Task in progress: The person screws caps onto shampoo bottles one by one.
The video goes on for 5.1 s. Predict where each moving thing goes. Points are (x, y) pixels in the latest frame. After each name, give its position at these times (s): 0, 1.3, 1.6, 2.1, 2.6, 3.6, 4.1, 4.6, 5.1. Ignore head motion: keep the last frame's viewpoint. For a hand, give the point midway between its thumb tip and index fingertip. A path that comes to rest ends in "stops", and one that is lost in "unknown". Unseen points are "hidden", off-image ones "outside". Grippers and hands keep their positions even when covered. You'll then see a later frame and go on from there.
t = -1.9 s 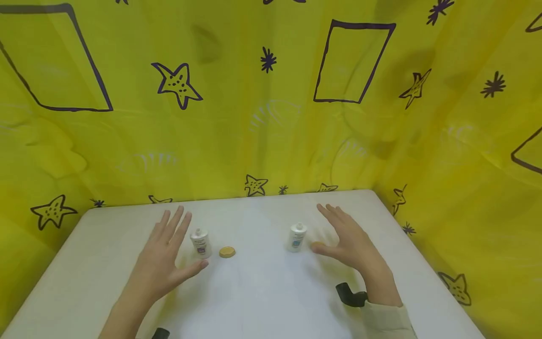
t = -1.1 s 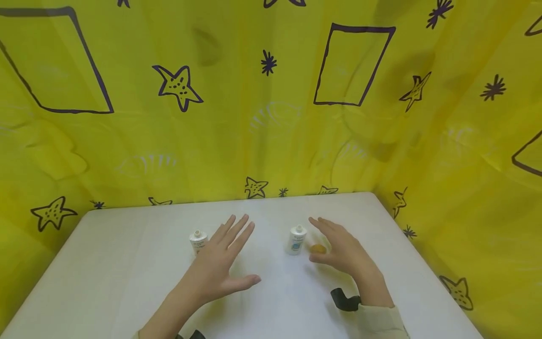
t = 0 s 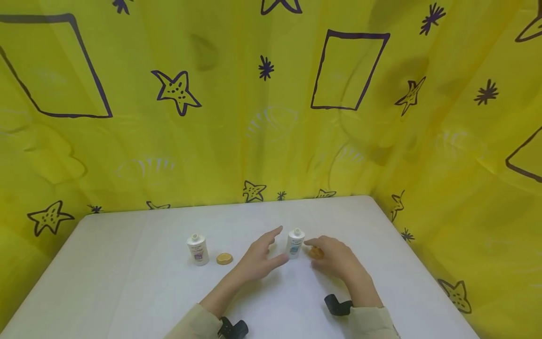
white shampoo bottle with teal label: (295, 243) (284, 248) (278, 257) (275, 260) stops
orange bottle cap: (316, 252) (310, 240) (296, 240) (286, 245) stops
left hand: (289, 241) (293, 243) (288, 253) stops
right hand: (312, 255) (313, 241) (300, 242) (292, 249) (291, 253) stops

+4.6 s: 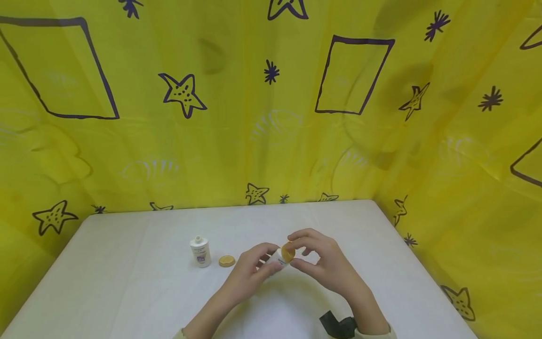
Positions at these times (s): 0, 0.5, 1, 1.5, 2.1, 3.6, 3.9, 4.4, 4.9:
white shampoo bottle with teal label: (276, 262) (276, 262) (276, 289) (277, 270) (276, 264) (302, 245) stops
orange bottle cap: (288, 251) (287, 252) (292, 270) (293, 258) (292, 254) (304, 232) stops
left hand: (287, 259) (288, 259) (289, 277) (293, 268) (289, 265) (308, 236) (306, 236) (275, 237) (203, 235)
right hand: (292, 257) (292, 256) (293, 273) (293, 262) (292, 257) (311, 239) (312, 237) (310, 231) (260, 247)

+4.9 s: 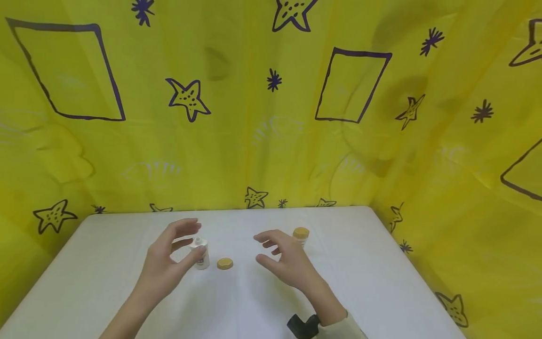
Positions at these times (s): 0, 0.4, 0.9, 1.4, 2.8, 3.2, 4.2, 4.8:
white shampoo bottle with pink label: (200, 254) (200, 254) (200, 253) (200, 254) (223, 255) (225, 262) (225, 262) (223, 258)
orange bottle cap: (224, 264) (224, 264) (223, 264) (223, 265) (242, 236) (236, 245) (238, 250) (235, 243)
left hand: (205, 236) (188, 242) (204, 251) (204, 250) (230, 250) (234, 256) (236, 258) (231, 254)
right hand: (260, 249) (228, 261) (220, 270) (224, 270) (246, 239) (244, 246) (243, 253) (241, 247)

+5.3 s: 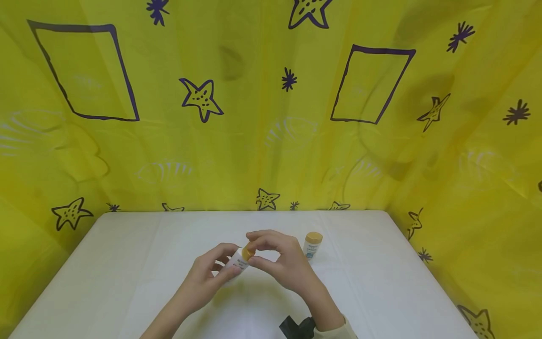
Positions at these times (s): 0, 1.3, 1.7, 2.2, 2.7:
white shampoo bottle with pink label: (235, 266) (239, 273) (235, 270) (236, 283) (238, 263)
orange bottle cap: (248, 253) (251, 257) (249, 256) (251, 264) (253, 252)
left hand: (245, 261) (249, 267) (245, 264) (246, 273) (246, 262)

